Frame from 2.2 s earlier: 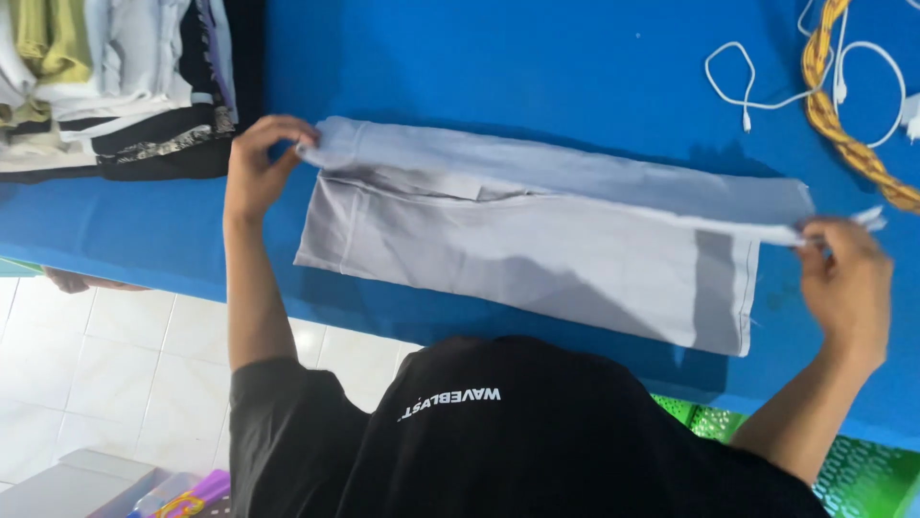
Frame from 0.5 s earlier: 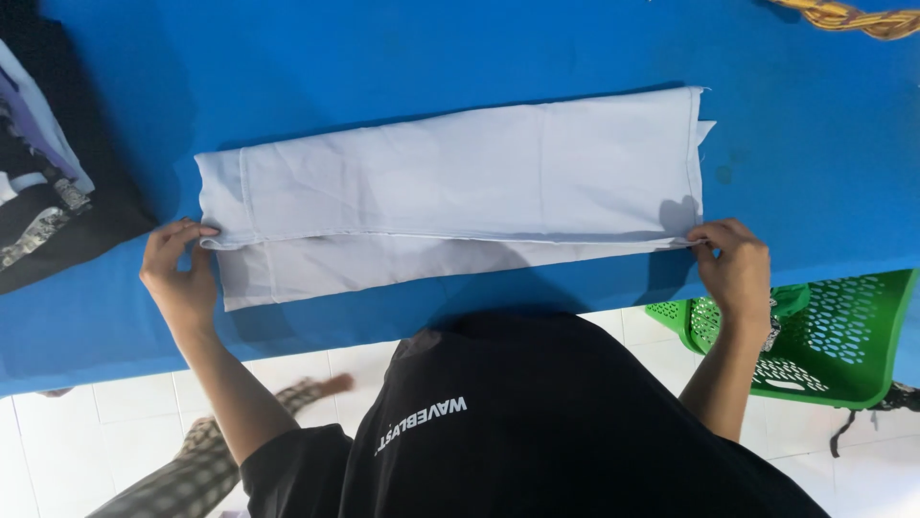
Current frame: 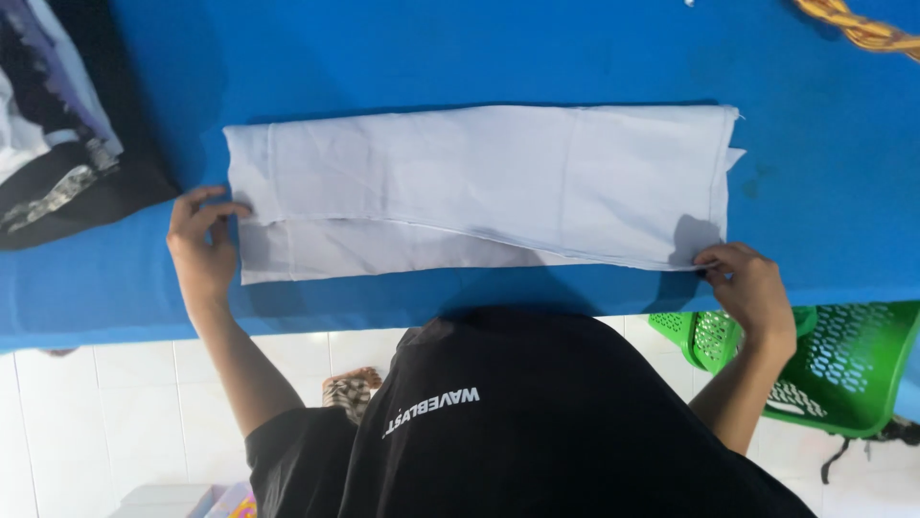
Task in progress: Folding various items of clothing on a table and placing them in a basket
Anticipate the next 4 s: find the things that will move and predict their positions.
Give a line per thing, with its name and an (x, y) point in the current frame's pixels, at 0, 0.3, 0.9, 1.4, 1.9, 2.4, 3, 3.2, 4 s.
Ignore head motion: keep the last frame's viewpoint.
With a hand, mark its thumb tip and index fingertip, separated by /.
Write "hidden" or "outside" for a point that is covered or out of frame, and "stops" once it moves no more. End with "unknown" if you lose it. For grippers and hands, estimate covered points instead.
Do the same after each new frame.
light grey-white garment: (486, 191) (484, 190) (484, 190) (484, 190) (493, 184) (500, 188) (534, 195) (548, 187) (611, 174)
left hand: (207, 222)/(238, 204) (213, 165)/(212, 129) (378, 164)/(362, 118) (319, 158)/(267, 120) (277, 170)/(208, 166) (284, 202)/(252, 176) (448, 247)/(439, 184) (376, 199)/(352, 147) (560, 263)/(586, 198)
right hand: (718, 277)/(694, 260) (714, 230)/(712, 200) (584, 186)/(606, 145) (575, 177)/(598, 137) (444, 211)/(441, 167) (451, 206)/(443, 170) (437, 204)/(441, 153) (450, 193)/(455, 136) (720, 183)/(733, 148)

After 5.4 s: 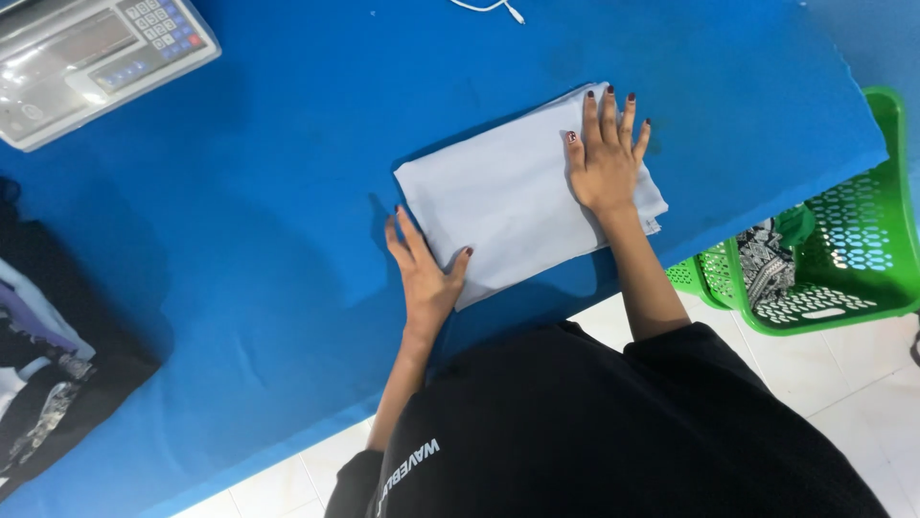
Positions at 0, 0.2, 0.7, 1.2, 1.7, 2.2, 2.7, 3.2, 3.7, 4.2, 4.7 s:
light grey-white garment: (529, 194) (530, 189) (533, 191) (558, 234) (570, 242) (557, 239) (425, 191) (375, 204) (362, 198) stops
left hand: (469, 247)/(403, 210) (472, 275)/(410, 229) (493, 291)/(420, 223) (521, 273)/(478, 207) (511, 241)/(483, 199) (509, 247)/(487, 246) (387, 221)/(374, 207) (328, 230)/(291, 222) (318, 200)/(287, 186) (363, 179)/(328, 143) (350, 181)/(324, 154)
right hand: (570, 134)/(590, 93) (568, 138)/(591, 94) (514, 270)/(523, 221) (592, 285)/(586, 267) (617, 263)/(652, 247) (616, 207)/(633, 216) (481, 124)/(486, 119) (421, 135)/(428, 137) (360, 167)/(336, 133) (342, 202)/(323, 170) (364, 168)/(361, 141)

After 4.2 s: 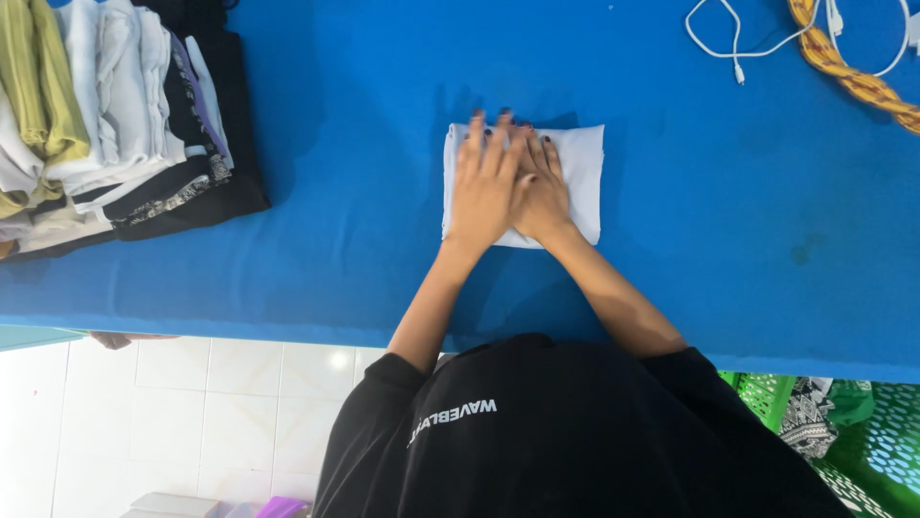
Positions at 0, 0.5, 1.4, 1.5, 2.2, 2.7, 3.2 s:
light grey-white garment: (523, 186) (523, 186) (535, 197) (535, 194) (601, 261) (792, 386) outside
left hand: (529, 170)/(519, 123) (513, 165)/(499, 129) (510, 158)/(488, 142) (508, 156)/(486, 140) (567, 202)/(541, 177) (778, 320)/(779, 281) (892, 417)/(902, 419)
right hand: (495, 182)/(491, 143) (528, 157)/(535, 130) (554, 144)/(576, 155) (552, 141)/(573, 151) (622, 222)/(636, 223) (821, 367)/(819, 382) outside

